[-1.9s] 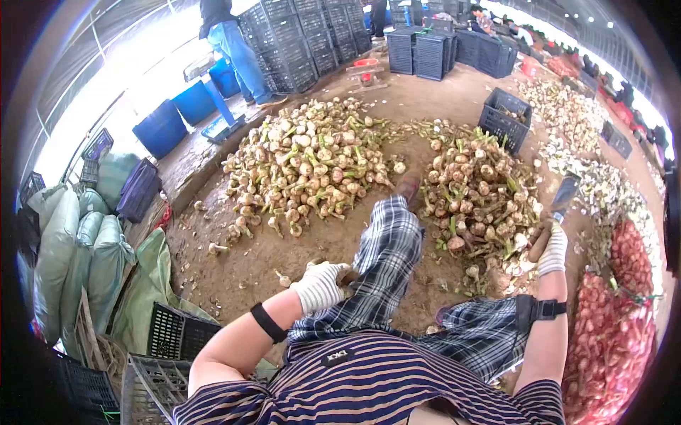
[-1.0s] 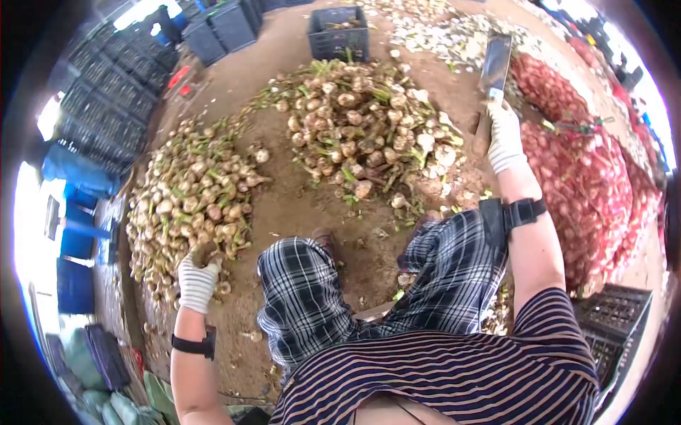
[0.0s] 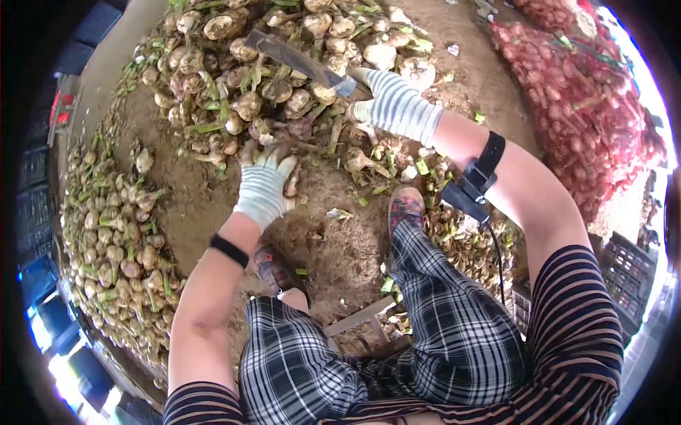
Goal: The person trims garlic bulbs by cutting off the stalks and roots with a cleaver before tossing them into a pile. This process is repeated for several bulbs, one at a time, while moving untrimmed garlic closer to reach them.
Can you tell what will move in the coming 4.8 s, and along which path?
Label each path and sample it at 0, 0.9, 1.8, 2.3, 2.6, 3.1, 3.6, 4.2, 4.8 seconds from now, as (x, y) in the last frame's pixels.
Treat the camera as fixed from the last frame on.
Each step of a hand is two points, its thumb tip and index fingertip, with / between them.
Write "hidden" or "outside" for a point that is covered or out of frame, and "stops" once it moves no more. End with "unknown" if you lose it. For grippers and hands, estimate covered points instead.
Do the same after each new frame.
steel cleaver: (306, 66) (284, 211) (291, 220) (340, 171) (348, 145) (279, 211) (353, 140) (312, 179) (381, 164)
purplish garlic bulb with green stalk: (266, 151) (276, 186) (288, 196) (300, 227) (272, 186) (287, 185) (259, 178) (294, 228) (240, 256)
left hand: (291, 196)/(286, 160) (298, 217)/(299, 192) (309, 223)/(311, 207) (251, 185)/(297, 184) (233, 183)/(265, 162) (283, 198)/(293, 183) (263, 189)/(241, 160) (280, 209)/(296, 184) (181, 237)/(162, 215)
right hand: (352, 107)/(349, 82) (339, 211)/(341, 196) (343, 212)/(349, 204) (377, 187)/(383, 185) (373, 169)/(371, 172) (334, 205)/(340, 190) (376, 169)/(375, 169) (352, 188)/(350, 178) (405, 176)/(409, 178)

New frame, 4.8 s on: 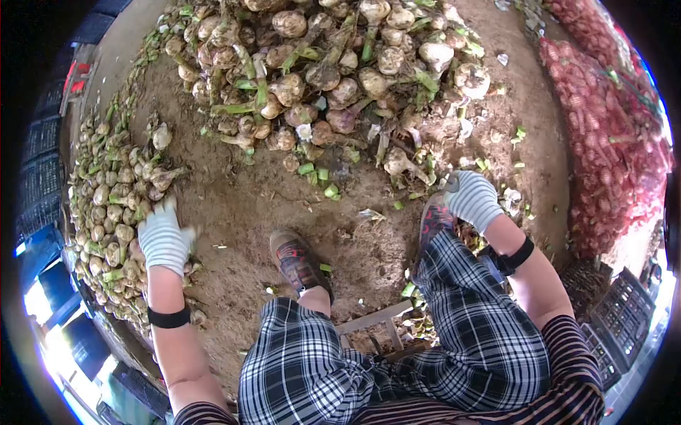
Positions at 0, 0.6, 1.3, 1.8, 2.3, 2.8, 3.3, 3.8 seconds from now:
steel cleaver: (424, 170) (407, 143) (359, 168) (317, 214) (390, 128) (340, 175) (413, 152) (401, 162)
purplish garlic bulb with green stalk: (269, 257) (220, 273) (220, 273) (220, 273) (220, 273) (220, 273) (220, 273) (228, 313)
small muddy garlic bulb: (281, 140) (271, 162) (282, 179) (322, 181) (296, 179) (307, 204) (155, 246) hidden
left hand: (201, 228)/(180, 202) (280, 170)/(263, 145) (282, 175)/(284, 170) (288, 177)/(319, 163) (321, 188)/(285, 155) (314, 189)/(314, 176) (197, 254)/(172, 237) (248, 314)/(235, 310)
right hand: (447, 187)/(450, 188) (425, 184)/(426, 175) (400, 190)/(400, 184) (379, 208)/(385, 193) (417, 164)/(414, 160) (388, 199)/(388, 186) (428, 189)/(429, 180) (417, 192)/(421, 183)

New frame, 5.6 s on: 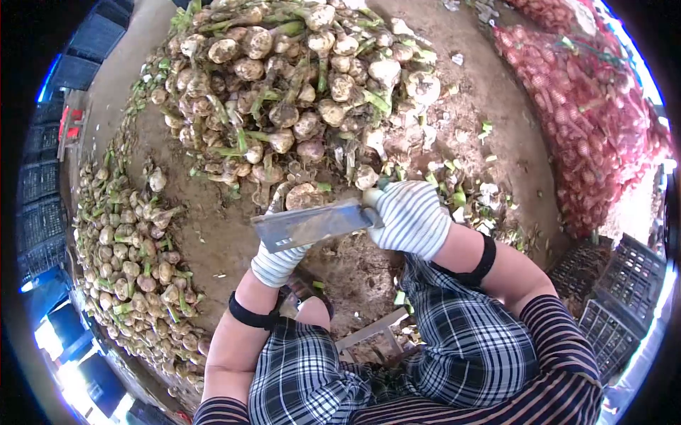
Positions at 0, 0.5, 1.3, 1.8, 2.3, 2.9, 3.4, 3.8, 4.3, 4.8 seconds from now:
steel cleaver: (317, 223) (318, 218) (341, 188) (330, 188) (393, 186) (330, 191) (298, 228) (368, 153) (338, 174) (327, 198)
muddy garlic bulb: (305, 198) (309, 203) (276, 201) (304, 222) hidden hidden hidden hidden hidden hidden
pinkish garlic bulb: (267, 172) (267, 172) (267, 172) (267, 172) (267, 172) (280, 191) (293, 200) (297, 217) (267, 193) (313, 246)
left hand: (307, 215)/(317, 201) (310, 209)/(314, 188) (281, 206)/(285, 190) (309, 220)/(315, 197) (210, 248)/(198, 228) (258, 184)/(278, 176) (269, 196)/(298, 181) (264, 196)/(295, 190) (280, 203)/(291, 189) (308, 220)/(325, 210)
right hand: (371, 215)/(374, 203) (370, 206)/(374, 196) (379, 212)/(385, 208) (370, 206)/(369, 196) (412, 203)/(416, 202) (373, 195)/(376, 190) (350, 215)/(355, 203) (405, 171)/(410, 172) (370, 210)/(366, 204) (367, 219)/(372, 215)

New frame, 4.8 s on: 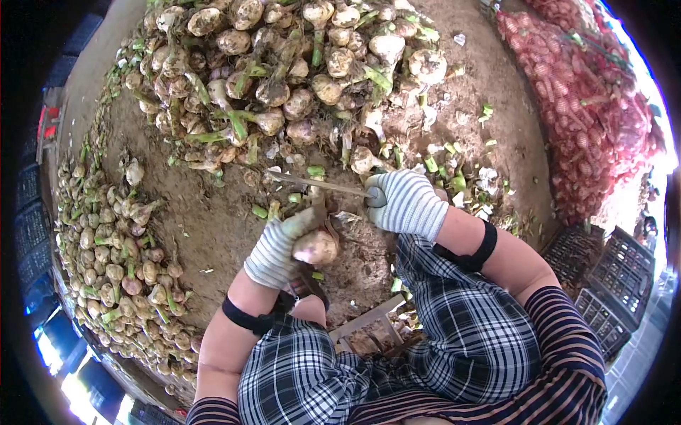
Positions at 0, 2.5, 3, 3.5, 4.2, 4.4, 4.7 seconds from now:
steel cleaver: (325, 186) (504, 266) (414, 230) (483, 152) (431, 175) (420, 176) (414, 175)
tan garlic bulb: hidden (438, 175) (424, 210) hidden (420, 201) (400, 205) (388, 202)
left hand: (309, 216)/(326, 202) (396, 156)/(451, 158) (442, 243)/(428, 202) unknown
right hand: (371, 210)/(374, 204) (529, 264)/(532, 249) (458, 229)/(463, 220) (473, 193)/(471, 183) (462, 210)/(456, 205) (453, 205)/(449, 197) (449, 203)/(446, 197)

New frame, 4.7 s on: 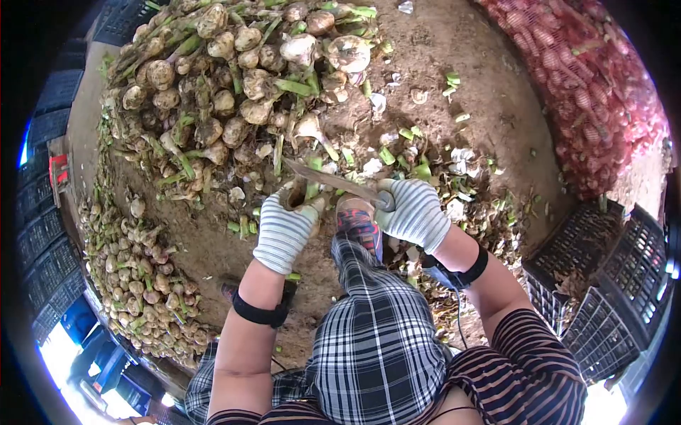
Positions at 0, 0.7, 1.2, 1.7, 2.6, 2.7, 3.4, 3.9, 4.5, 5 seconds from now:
steel cleaver: (336, 183) (393, 139) (347, 184) (314, 221) (358, 179) (359, 180) (384, 160) (335, 197) (319, 224) (402, 144)
pale garlic bulb with thin stalk: (309, 126) (309, 126) (317, 162) (317, 187) (304, 195) (302, 192) hidden hidden hidden hidden
garlic bulb with long stalk: hidden hidden hidden hidden hidden hidden (283, 120) (300, 172) (320, 194) (277, 168)
left hand: (322, 195)/(313, 182) (295, 158)/(275, 158) (288, 155)/(303, 152) (312, 198)/(322, 183) (306, 195)/(308, 175) (301, 201)/(304, 171) (298, 150)/(266, 129) (277, 183)/(306, 167) (292, 202)/(317, 190) (285, 166)/(281, 160)
right hand: (381, 207)/(380, 199) (406, 180)/(404, 177) (398, 194)/(399, 188) (374, 214)/(378, 203) (382, 199)/(381, 195) (385, 204)/(389, 202) (400, 195)/(402, 196) (390, 204)/(394, 195) (373, 215)/(377, 206) (390, 185)/(389, 181)

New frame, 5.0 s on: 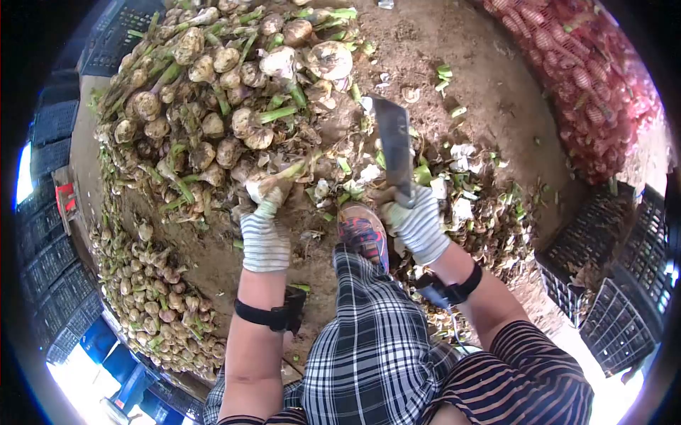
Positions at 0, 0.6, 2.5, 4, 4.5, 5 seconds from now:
steel cleaver: (395, 149) (390, 187) (382, 155) (333, 201) (307, 246) (389, 165)
garlic bulb with long stalk: (267, 189) (165, 265) hidden hidden hidden hidden
garlic bulb with thick green stalk: (245, 122) (245, 122) (265, 189) hidden hidden hidden
large muddy garlic bulb: (259, 136) (259, 136) (259, 136) (289, 194) (315, 209) (291, 230)
left hand: (274, 186)/(270, 180) (157, 259)/(161, 228) (260, 182)/(265, 175) (277, 189)/(285, 177) (330, 231)/(327, 204) (325, 242)/(306, 200)
right hand: (386, 193)/(385, 188) (394, 227)/(394, 220) (378, 209)/(372, 202) (388, 213)/(392, 207) (361, 236)/(366, 219) (419, 191)/(423, 191)

